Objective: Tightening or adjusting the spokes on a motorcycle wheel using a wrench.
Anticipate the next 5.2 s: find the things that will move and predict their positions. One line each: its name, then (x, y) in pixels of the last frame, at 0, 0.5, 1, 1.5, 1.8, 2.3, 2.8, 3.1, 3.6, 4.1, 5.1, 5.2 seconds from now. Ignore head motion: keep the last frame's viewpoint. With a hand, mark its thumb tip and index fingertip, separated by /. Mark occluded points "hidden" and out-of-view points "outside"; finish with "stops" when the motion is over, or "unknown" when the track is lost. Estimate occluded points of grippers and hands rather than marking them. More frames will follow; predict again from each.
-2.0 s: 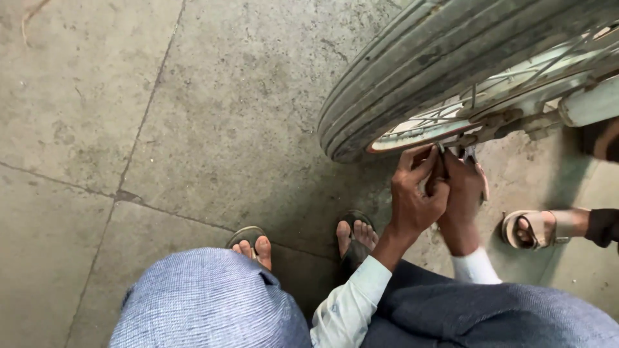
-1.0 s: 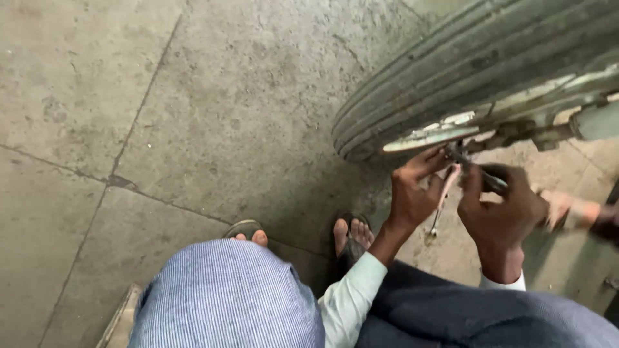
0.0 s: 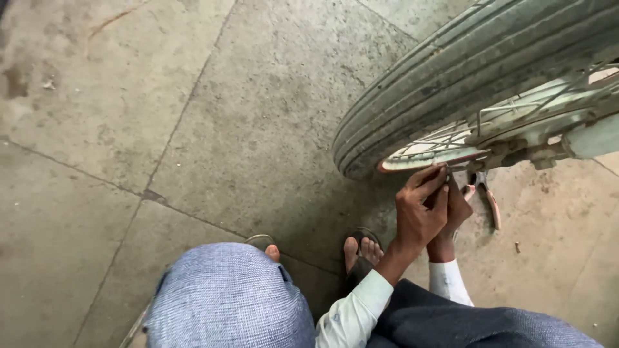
silver open-ended wrench: (459, 181) (449, 174) (475, 197) (483, 166) (425, 226) (399, 215) (376, 204) stops
left hand: (444, 185)/(444, 168) (442, 185)/(445, 166) (446, 188)/(448, 169) (453, 182)/(445, 162) (450, 178)/(447, 164) (440, 172)/(448, 157) (448, 156)/(451, 152) (448, 154)/(449, 160) (462, 159)/(453, 167) (463, 145)/(454, 155) (473, 153)/(468, 147) (478, 160)/(477, 149)
right hand: (440, 181)/(445, 168) (439, 184)/(442, 174) (471, 216)/(477, 209) (506, 163)/(511, 164) (442, 212)/(437, 216) (464, 166)/(453, 147) (454, 154)/(450, 149) (463, 149)/(457, 146) (468, 155)/(460, 151) (479, 153)/(474, 147) (478, 156)/(465, 142) (479, 158)/(464, 140)

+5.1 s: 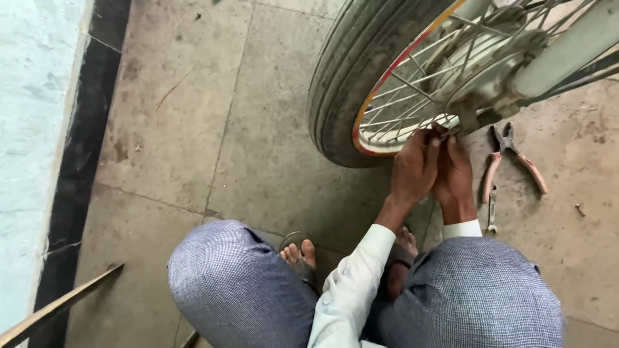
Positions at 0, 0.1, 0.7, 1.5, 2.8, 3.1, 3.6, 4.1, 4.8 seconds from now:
left hand: (433, 139)/(432, 134) (435, 144)/(433, 134) (437, 140)/(448, 151) (388, 140)/(405, 143) (425, 145)/(426, 141) (418, 147)/(425, 164) (404, 149)/(415, 159) (420, 146)/(424, 146) (415, 138)/(412, 141)
right hand: (451, 139)/(437, 129) (452, 140)/(435, 128) (445, 131)/(444, 141) (401, 136)/(401, 144) (432, 145)/(427, 140) (431, 137)/(432, 141) (423, 140)/(425, 146) (429, 147)/(426, 144) (427, 141)/(425, 141)

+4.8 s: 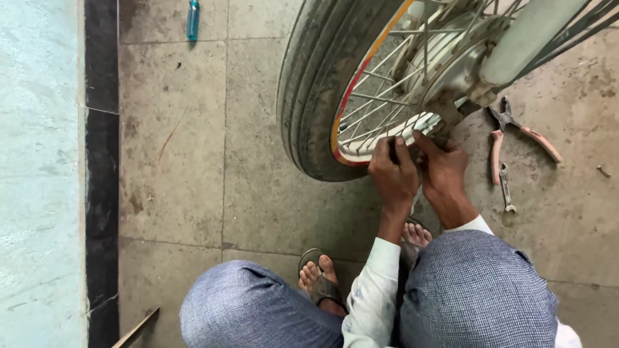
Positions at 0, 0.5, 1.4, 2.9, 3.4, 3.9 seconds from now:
left hand: (400, 138)/(399, 140) (396, 136)/(397, 138) (402, 139)/(399, 132) (420, 134)/(435, 150) (398, 133)/(412, 149) (387, 144)/(390, 145)
right hand: (418, 136)/(416, 136) (424, 144)/(413, 138) (412, 135)/(413, 144) (430, 134)/(434, 139) (413, 139)/(404, 134) (399, 132)/(399, 132)

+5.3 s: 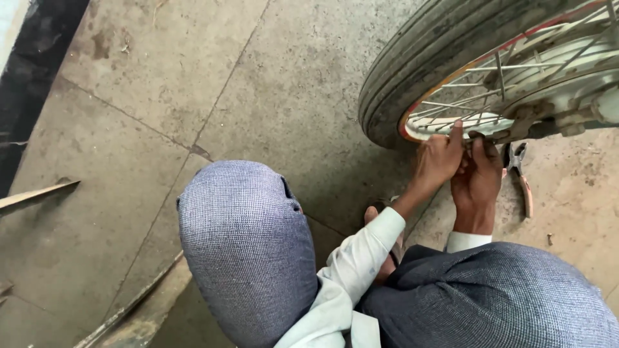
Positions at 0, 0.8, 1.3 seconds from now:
left hand: (460, 125)/(456, 156) (458, 131)/(456, 135) (464, 144)/(461, 138)
right hand: (479, 140)/(473, 135) (469, 135)/(464, 136) (460, 150)/(455, 141)

